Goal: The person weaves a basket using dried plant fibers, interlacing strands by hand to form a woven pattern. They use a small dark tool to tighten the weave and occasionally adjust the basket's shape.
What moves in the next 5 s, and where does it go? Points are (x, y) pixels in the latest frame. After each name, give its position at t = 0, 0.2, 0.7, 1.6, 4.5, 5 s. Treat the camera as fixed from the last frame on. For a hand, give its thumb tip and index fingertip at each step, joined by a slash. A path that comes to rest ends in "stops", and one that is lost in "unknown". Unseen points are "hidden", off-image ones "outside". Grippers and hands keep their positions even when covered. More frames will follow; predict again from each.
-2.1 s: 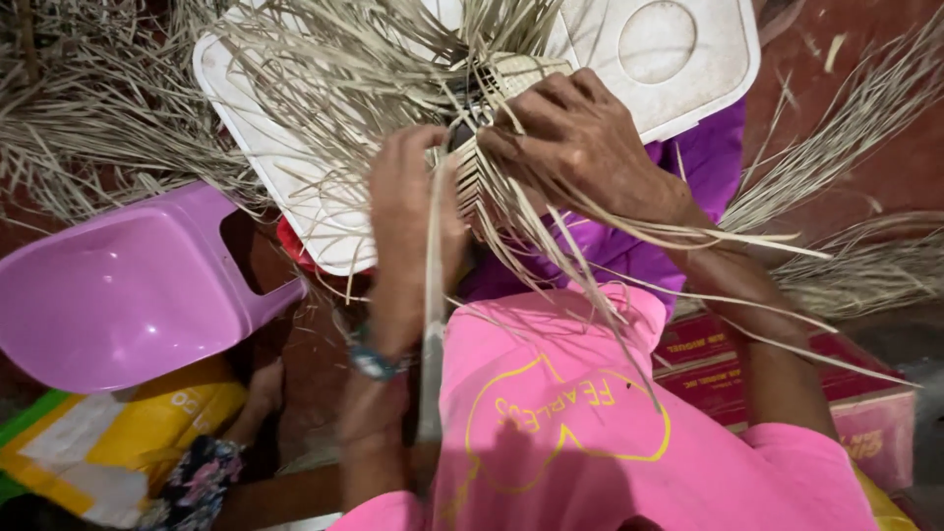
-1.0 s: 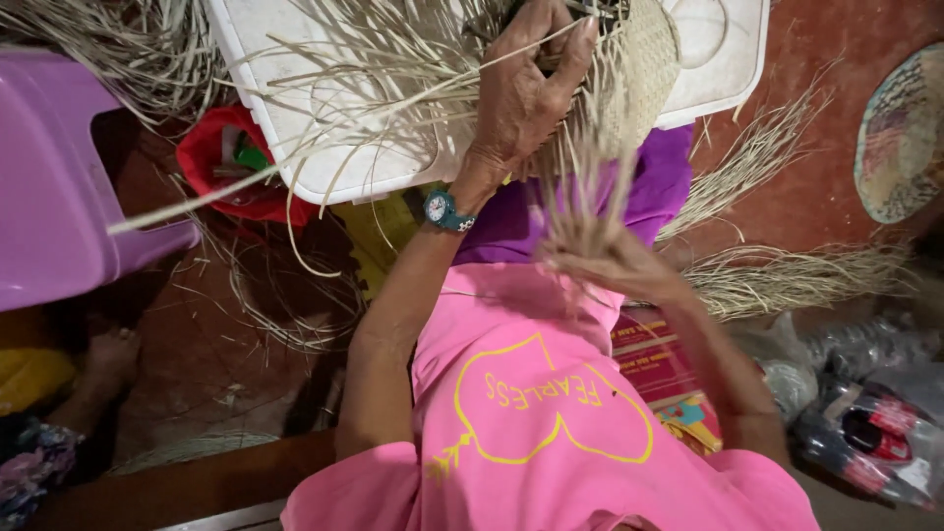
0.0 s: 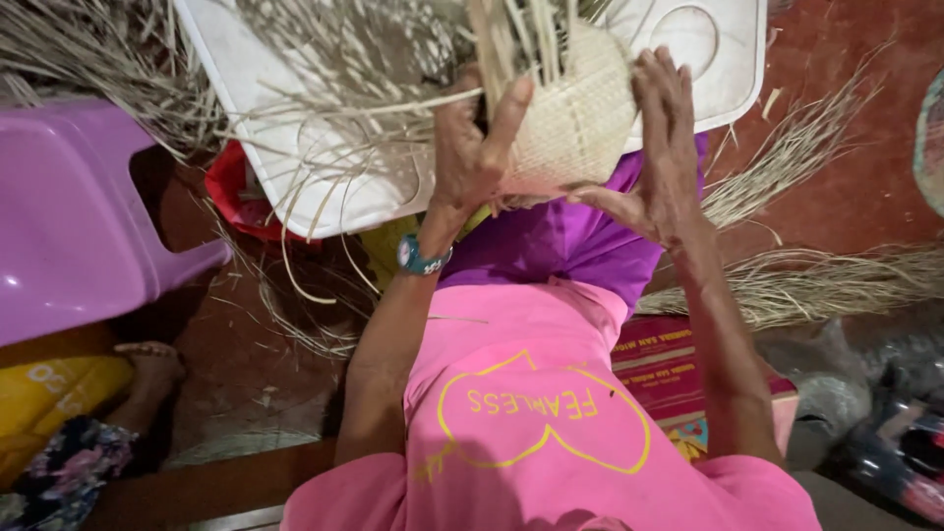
partly woven straw basket: (553, 111) (543, 113) (548, 117) (553, 98) (544, 103) (532, 91)
left hand: (526, 86)/(531, 77) (505, 98)/(501, 73) (506, 108)/(499, 110) (514, 85)/(479, 122) (498, 55)/(495, 109) (477, 44)/(469, 90)
right hand: (569, 200)/(639, 70) (553, 189)/(577, 40) (527, 128)/(571, 43) (558, 112)/outside unknown

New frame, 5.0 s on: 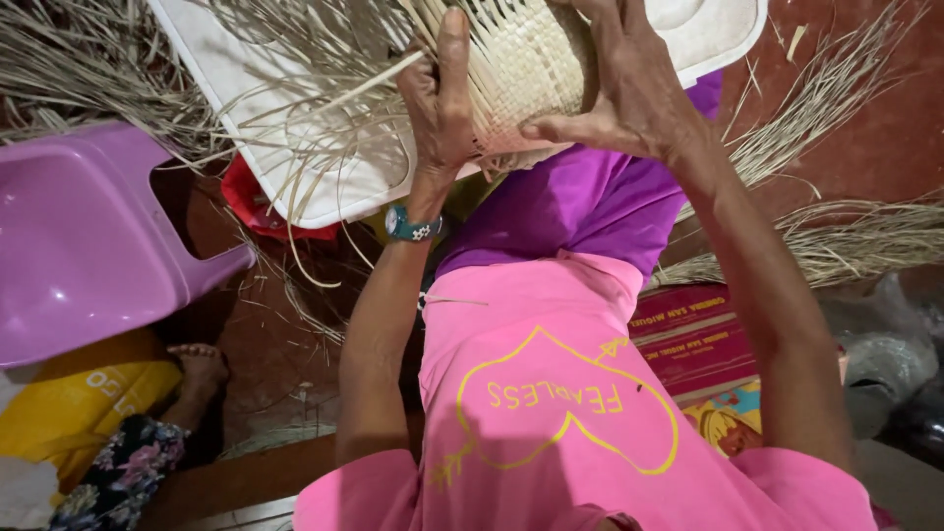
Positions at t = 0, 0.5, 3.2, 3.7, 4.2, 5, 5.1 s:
partly woven straw basket: (524, 77) (535, 60) (529, 52) (535, 52) (532, 46) (568, 29) (573, 30)
left hand: (456, 32)/(455, 83) (454, 76)/(444, 49) (441, 110)/(446, 124) (404, 116)/(420, 140) (414, 102)/(414, 107) (523, 110)/(448, 21) (532, 114)/(466, 20)
right hand: (520, 132)/outside outside (534, 54)/outside (584, 114)/outside outside outside outside

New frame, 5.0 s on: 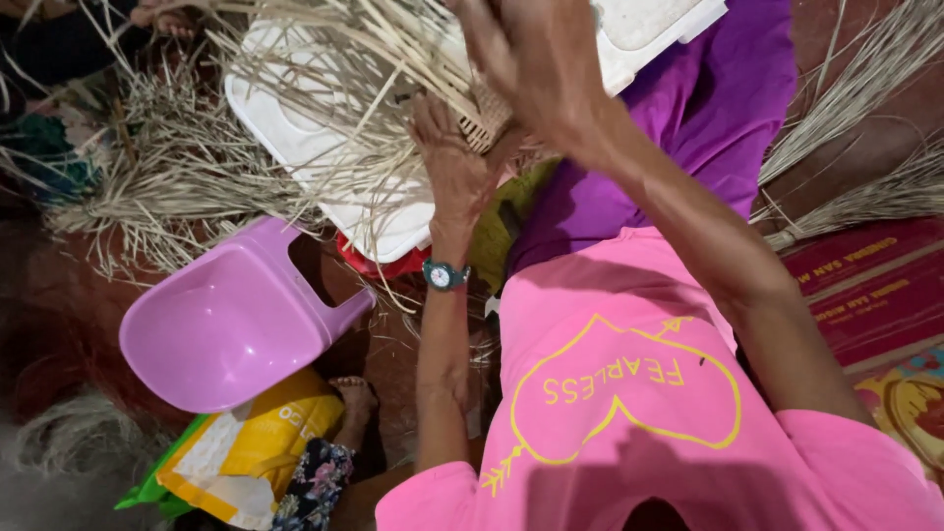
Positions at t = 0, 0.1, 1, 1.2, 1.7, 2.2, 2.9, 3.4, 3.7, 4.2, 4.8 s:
partly woven straw basket: (509, 71) (505, 74) (511, 75) (514, 78) (518, 68) (507, 79) (506, 87) (506, 70) (495, 68) (504, 52) (504, 57)
left hand: (515, 141)/(432, 91) (520, 143)/(435, 91) (472, 150)/(471, 139) (488, 140)/(472, 137) (464, 133)/(411, 90) (439, 115)/(435, 103) (419, 128)/(439, 154) (426, 114)/(438, 84) (407, 113)/(393, 82) (458, 59)/(431, 26) (413, 86)/(443, 9)
right hand: outside/(479, 37) outside/(464, 39) (513, 148)/(493, 63) (507, 146)/(483, 62) (501, 146)/(492, 72) (469, 53)/(460, 35) (484, 59)/(446, 31) (367, 88)/(391, 71) (395, 63)/outside (715, 39)/(677, 7) outside

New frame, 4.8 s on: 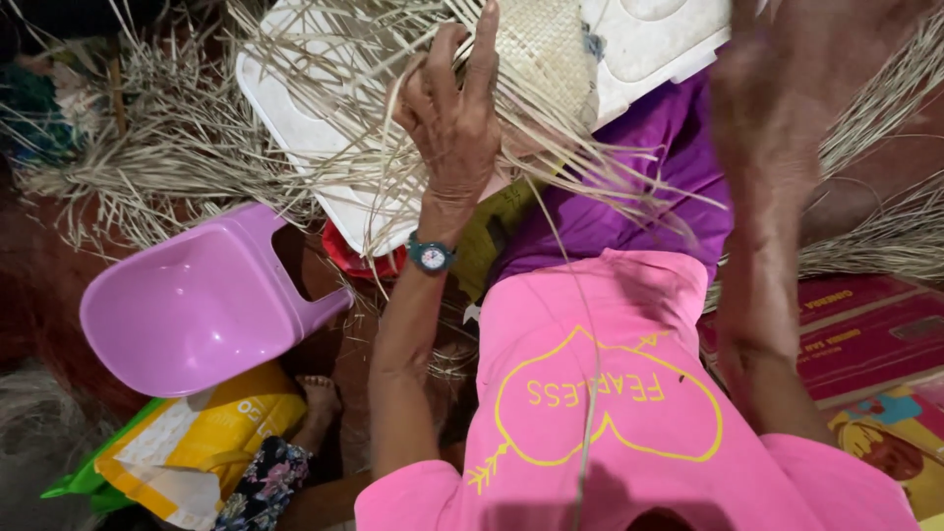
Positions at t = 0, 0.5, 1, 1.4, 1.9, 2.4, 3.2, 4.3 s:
partly woven straw basket: (531, 74) (513, 68) (518, 67) (515, 67) (509, 74) (511, 72) (517, 73) (505, 70)
left hand: (439, 89)/(481, 20) (440, 92)/(417, 42) (455, 47)/(442, 20) (446, 36)/(442, 50) (431, 65)/(421, 34) (442, 61)/(442, 29) (458, 40)/(439, 69) (433, 50)/(435, 75)
right hand: outside (475, 163)/(492, 91) (474, 135)/(489, 87) (488, 143)/(492, 85) (483, 59)/(452, 31) (475, 27)/(455, 16) (526, 126)/(519, 113) (475, 31)/(489, 32)

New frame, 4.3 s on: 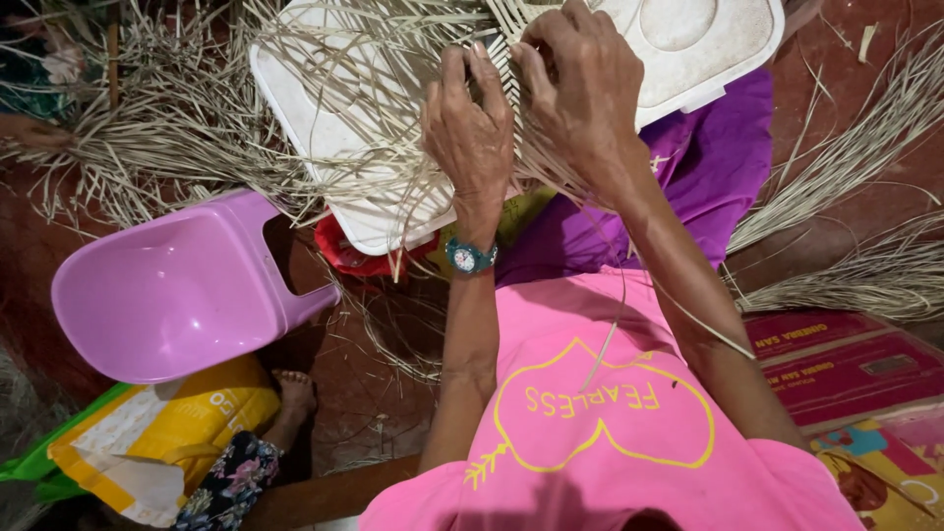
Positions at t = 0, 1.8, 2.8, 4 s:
partly woven straw basket: (549, 86) (549, 82) (549, 88) (568, 89)
left hand: (484, 58)/(480, 82) (426, 10)/(430, 3) (453, 85)/(468, 46) (472, 77)/(465, 73)
right hand: (522, 44)/(535, 46) (527, 78)/(524, 48) (539, 138)/(572, 106) (549, 186)/(607, 142)

